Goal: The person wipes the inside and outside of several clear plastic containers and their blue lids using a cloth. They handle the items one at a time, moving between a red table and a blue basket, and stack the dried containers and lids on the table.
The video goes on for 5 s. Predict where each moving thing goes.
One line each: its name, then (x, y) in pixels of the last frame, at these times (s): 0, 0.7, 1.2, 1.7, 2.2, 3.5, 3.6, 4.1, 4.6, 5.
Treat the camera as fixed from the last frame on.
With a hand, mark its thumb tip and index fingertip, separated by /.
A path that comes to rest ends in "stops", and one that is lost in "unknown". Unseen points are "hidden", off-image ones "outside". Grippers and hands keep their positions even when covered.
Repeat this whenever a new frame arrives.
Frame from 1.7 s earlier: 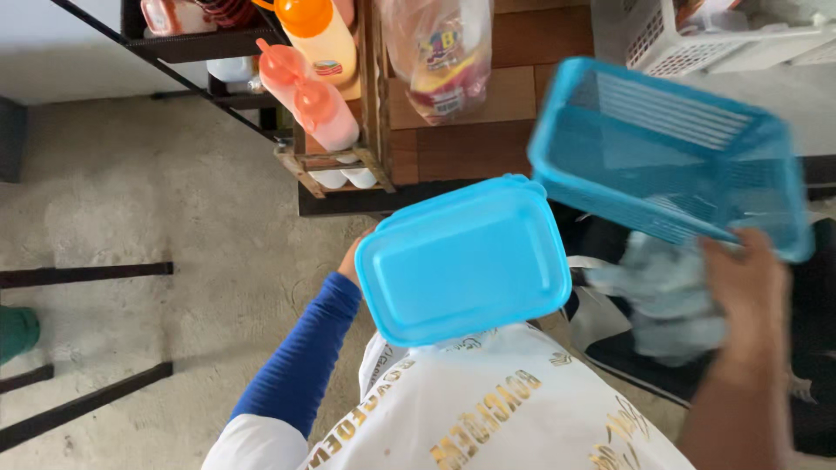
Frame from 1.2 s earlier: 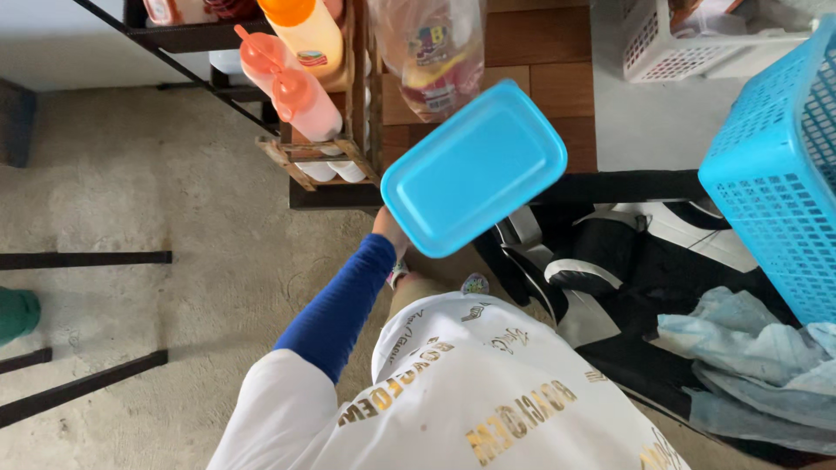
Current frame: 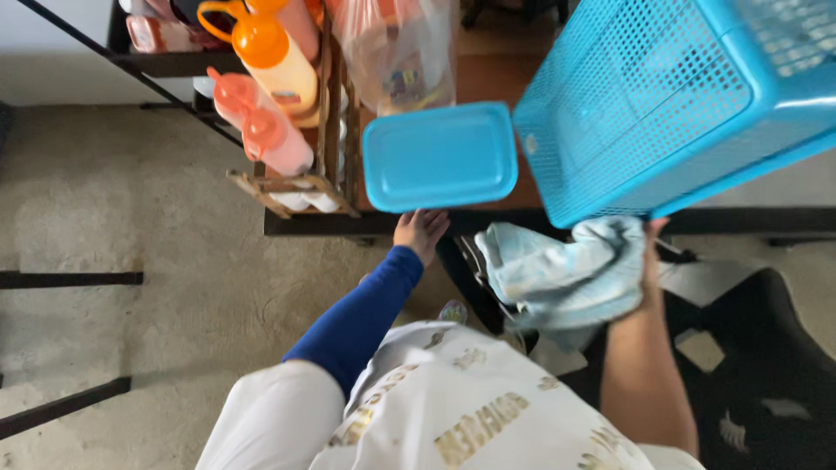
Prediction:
plastic container with blue lid: (439, 158) (412, 116) (426, 99) (433, 99) (426, 96) (384, 111) (384, 111) (384, 111) (384, 111) hidden
blue plastic basket: (673, 111) (562, 18) (528, 4) (534, 9) (620, 45) (543, 56) (543, 56) hidden hidden hidden
light blue cloth: (564, 274) (538, 199) (532, 178) (540, 162) (556, 214) (504, 255) (489, 251) (369, 268) (254, 353) (140, 388)
left hand: (420, 209)/(425, 202) (393, 185)/(409, 184) (408, 173)/(418, 173) (411, 173)/(417, 172) (407, 169)/(412, 171) (418, 207)/(417, 182) (444, 251)/(440, 198) (373, 289)/(372, 262) (241, 389)/(231, 382) (101, 456)/(88, 455)
right hand: (630, 246)/(633, 232) (594, 99)/(558, 111) (568, 94)/(579, 75) (569, 79)/(571, 76) (622, 147)/(617, 156) (505, 211)/(505, 204) (489, 226)/(487, 213) (392, 296)/(355, 233) (248, 331)/(228, 324) (176, 331)/(161, 336)

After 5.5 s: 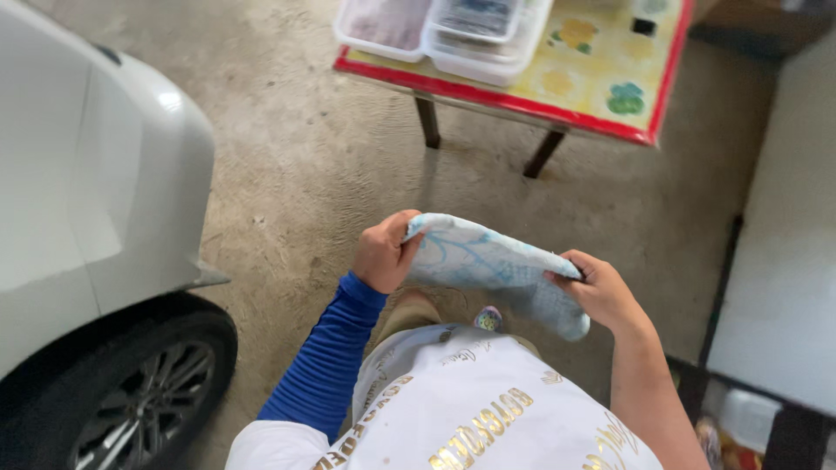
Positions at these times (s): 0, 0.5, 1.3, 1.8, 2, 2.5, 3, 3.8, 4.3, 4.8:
light blue cloth: (494, 268) (481, 159) outside outside outside hidden hidden hidden hidden hidden
left hand: (423, 230)/(422, 216) (490, 219)/(506, 195) (503, 48)/(505, 36) (418, 69)/(416, 68) (371, 60)/(370, 67) outside/(277, 12) outside outside outside outside
right hand: (552, 277)/(550, 272) (525, 159)/(525, 136) outside outside outside outside outside outside outside outside

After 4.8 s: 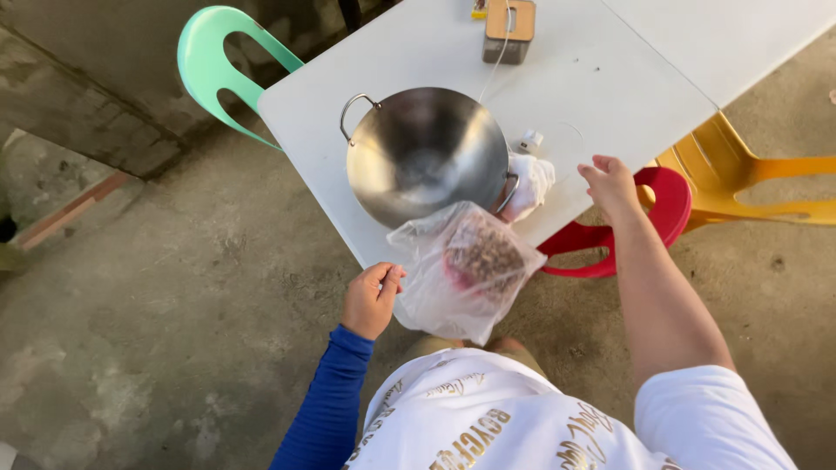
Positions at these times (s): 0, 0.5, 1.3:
left hand: (398, 268)/(402, 276) (393, 279)/(396, 274) outside
right hand: (582, 166)/(597, 158) (581, 132)/(571, 146) outside

